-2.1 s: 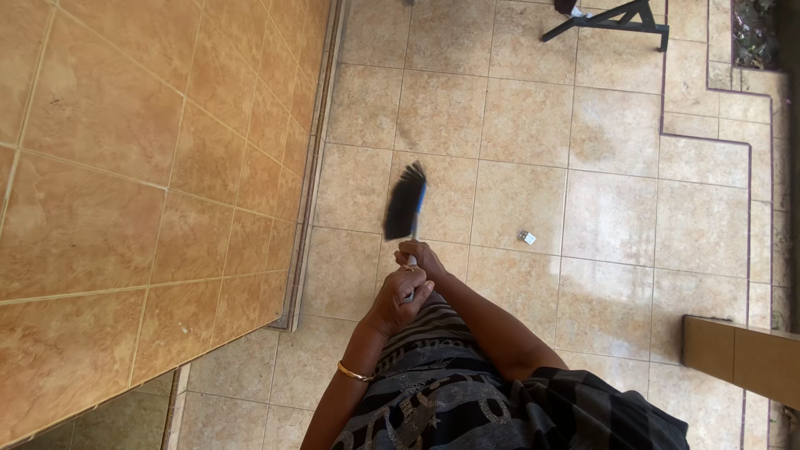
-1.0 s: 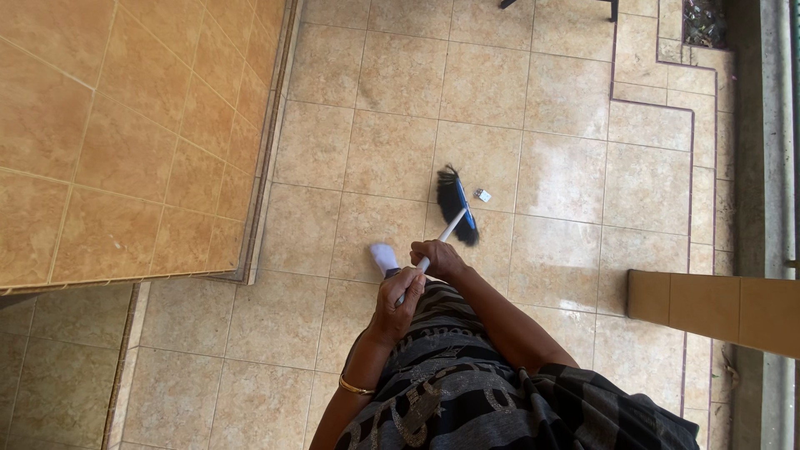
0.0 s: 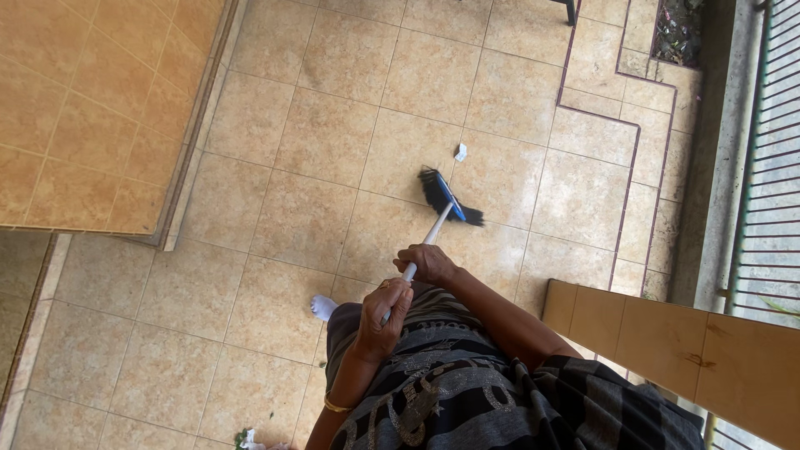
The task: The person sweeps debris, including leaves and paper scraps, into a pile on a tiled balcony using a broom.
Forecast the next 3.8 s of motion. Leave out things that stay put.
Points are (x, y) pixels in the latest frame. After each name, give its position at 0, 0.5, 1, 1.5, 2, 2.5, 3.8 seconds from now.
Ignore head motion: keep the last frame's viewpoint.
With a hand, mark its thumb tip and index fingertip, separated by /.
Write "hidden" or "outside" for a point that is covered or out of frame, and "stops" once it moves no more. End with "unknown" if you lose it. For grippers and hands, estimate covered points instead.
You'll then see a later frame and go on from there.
broom with blue head and black bristles: (449, 204) (417, 298) (474, 278) (391, 401) (528, 330) (427, 342) (525, 67)
small white paper packet: (461, 151) (469, 182) (469, 182) (469, 182) (469, 182) (469, 182) (545, 31)
left hand: (410, 286)/(410, 293) (456, 356)/(435, 375) (456, 410)/(447, 424) outside (460, 444)/(468, 440) (493, 436)/outside (532, 104)/(528, 110)
right hand: (396, 264)/(410, 265) (406, 340)/(413, 336) (427, 344)/(434, 342) (402, 440)/(426, 426) (449, 379)/(455, 377) (405, 388)/(426, 381) (490, 135)/(502, 134)

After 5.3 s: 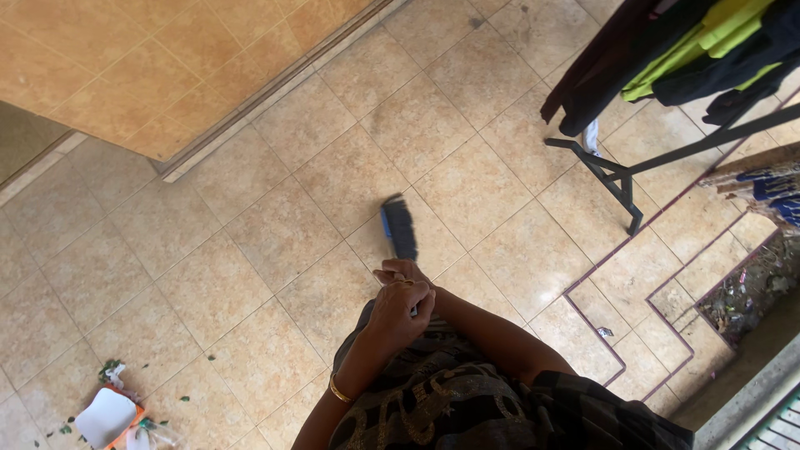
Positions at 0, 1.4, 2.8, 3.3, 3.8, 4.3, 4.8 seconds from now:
broom with blue head and black bristles: (395, 233) (415, 173) (352, 147) (279, 190) (351, 105) (286, 182) (252, 149)
left hand: (432, 293)/(417, 306) (466, 224)/(449, 252) (290, 208)/(278, 226) (298, 215)/(291, 241) (331, 177)/(332, 194) (316, 177)/(321, 192) (280, 185)/(282, 209)
right hand: (376, 275)/(398, 276) (400, 253)/(415, 242) (315, 224)/(322, 216) (294, 260)/(303, 247) (340, 196)/(348, 192) (326, 234)/(324, 223) (283, 226)/(293, 219)

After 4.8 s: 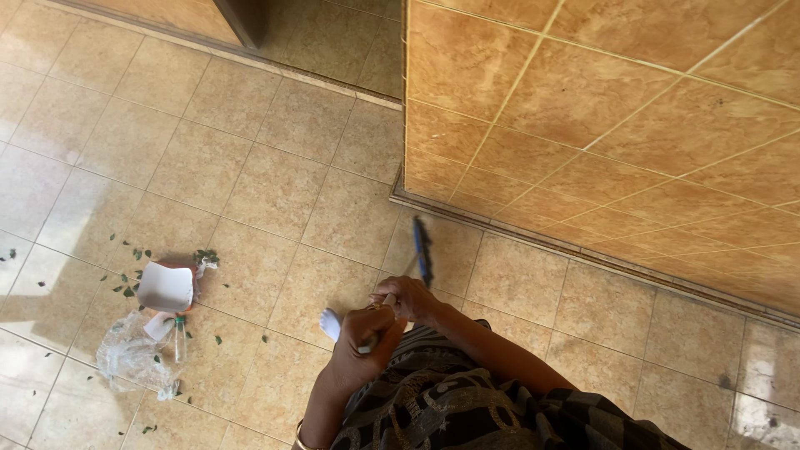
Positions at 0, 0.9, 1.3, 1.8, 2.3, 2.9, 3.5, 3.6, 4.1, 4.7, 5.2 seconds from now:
broom with blue head and black bristles: (421, 251) (295, 229) (360, 188) (228, 198) (327, 120) (161, 117) (232, 102) (199, 101) (101, 33) (139, 55) outside
left hand: (401, 325)/(380, 345) (296, 297)/(273, 322) (322, 250)/(307, 262) (302, 211)/(289, 227) (263, 170)/(252, 183) (184, 135)/(162, 150) (161, 130)/(149, 142) (139, 123)/(122, 136) outside (77, 64)/(58, 73) (25, 12)/outside
right hand: (372, 304)/(384, 307) (280, 298)/(305, 290) (322, 252)/(338, 251) (265, 243)/(283, 237) (293, 194)/(296, 190) (189, 185)/(208, 183) (207, 167)/(217, 161) (187, 167)/(194, 159) (97, 122)/(118, 124) (140, 124)/(143, 119) (84, 77)/(109, 79)

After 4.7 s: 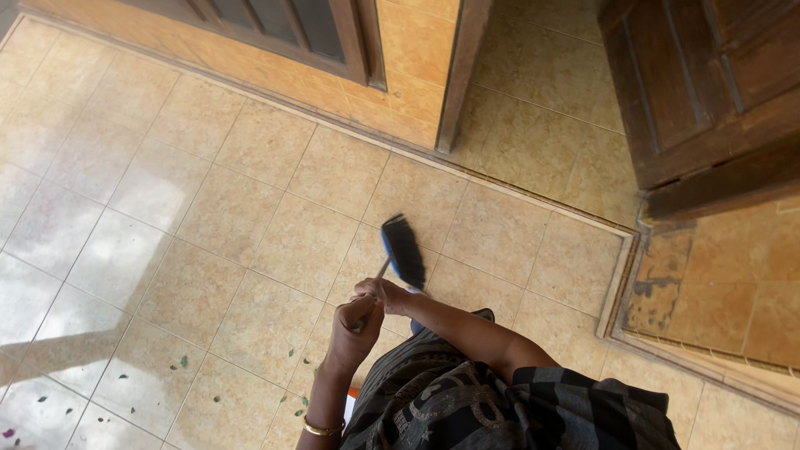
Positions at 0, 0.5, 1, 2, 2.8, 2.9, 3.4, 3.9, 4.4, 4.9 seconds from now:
broom with blue head and black bristles: (396, 251) (389, 224) (403, 209) (387, 190) (393, 205) (388, 218) (389, 282) (393, 227) (350, 329) (386, 290)
scattered green leaves: (295, 401) (295, 401) (295, 401) (295, 401) (295, 401) (295, 401) (354, 297) (382, 304) (344, 345) (358, 381)
left hand: (382, 303)/(368, 320) (410, 308)/(387, 331) (366, 259)/(355, 273) (326, 214)/(313, 215) (322, 229)/(304, 214) (319, 238)/(301, 219) (300, 214)/(282, 198) (293, 252)/(283, 235) (280, 250)/(274, 244) (308, 313)/(295, 293)
right hand: (361, 304)/(365, 298) (359, 294)/(380, 292) (361, 265)/(366, 260) (323, 214)/(336, 223) (338, 209)/(344, 224) (338, 216)/(344, 231) (328, 223)/(331, 232) (343, 222)/(343, 237) (328, 257)/(328, 266) (348, 272)/(351, 286)

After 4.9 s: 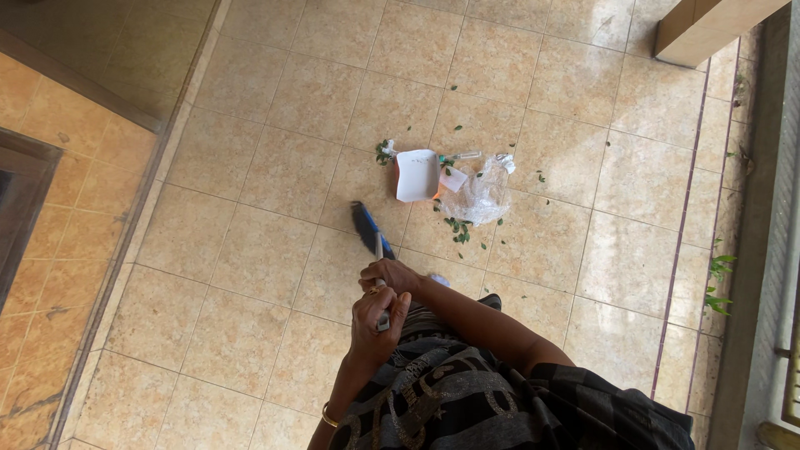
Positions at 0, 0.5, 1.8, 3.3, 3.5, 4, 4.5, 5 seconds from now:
broom with blue head and black bristles: (374, 235) (469, 192) (438, 325) (567, 169) (592, 139) (636, 305) (619, 220) (601, 342)
white and orange dustpan: (416, 175) (465, 128) (527, 25) stops
clear plastic bottle with green cap: (460, 156) (510, 115) (665, 113) outside stops
square white paper piece: (452, 179) (505, 135) (564, 21) stops
large clear plastic bag: (480, 194) (513, 185) (556, 62) stops
crumpled white tissue: (389, 149) (413, 157) (468, 62) stops
scattered green leaves: (459, 228) (500, 210) (563, 100) stops
left hand: (407, 295)/(389, 315) (452, 293)/(452, 295) (567, 366)/(570, 401) (652, 166)/(662, 184) (665, 183)/(681, 201) (777, 264)/outside (691, 290)/(709, 303) (695, 294)/(718, 321)
right hand: (365, 291)/(379, 285) (424, 273)/(431, 271) (456, 379)/(466, 363) (582, 213)/(589, 199) (587, 216)/(595, 200) (677, 345)/(664, 319) (616, 303)/(618, 282) (613, 367)/(610, 343)

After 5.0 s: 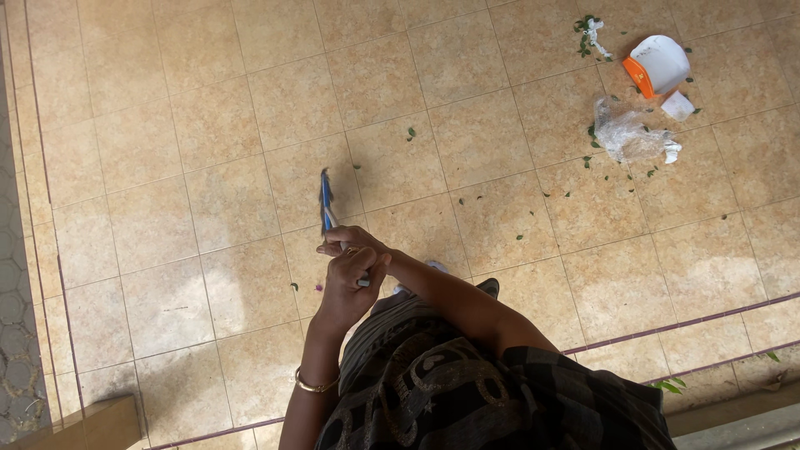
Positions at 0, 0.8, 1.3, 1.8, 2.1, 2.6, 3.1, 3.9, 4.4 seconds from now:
broom with blue head and black bristles: (326, 202) (397, 184) (408, 181) (409, 189) (304, 278) (386, 237) (309, 310) (370, 254) (261, 343)
small crumpled clear plastic wrap: (327, 314) (327, 314) (327, 314) (339, 317) (347, 320) (364, 326) (361, 333) (436, 216) (431, 216)
left hand: (388, 257)/(365, 276) (345, 257)/(317, 279) (417, 240)/(394, 251) (369, 310)/(347, 343) (386, 331)/(374, 362) (395, 321)/(394, 337) (407, 376)/(401, 415) (375, 362)/(381, 385) (336, 352)/(327, 383)
right hand: (316, 248)/(339, 247) (330, 230)/(354, 237) (387, 222)/(404, 223) (347, 277)/(370, 275) (319, 336)/(343, 322) (374, 298)/(393, 290) (347, 382)/(367, 365) (361, 340)/(379, 329) (297, 375)/(320, 358)

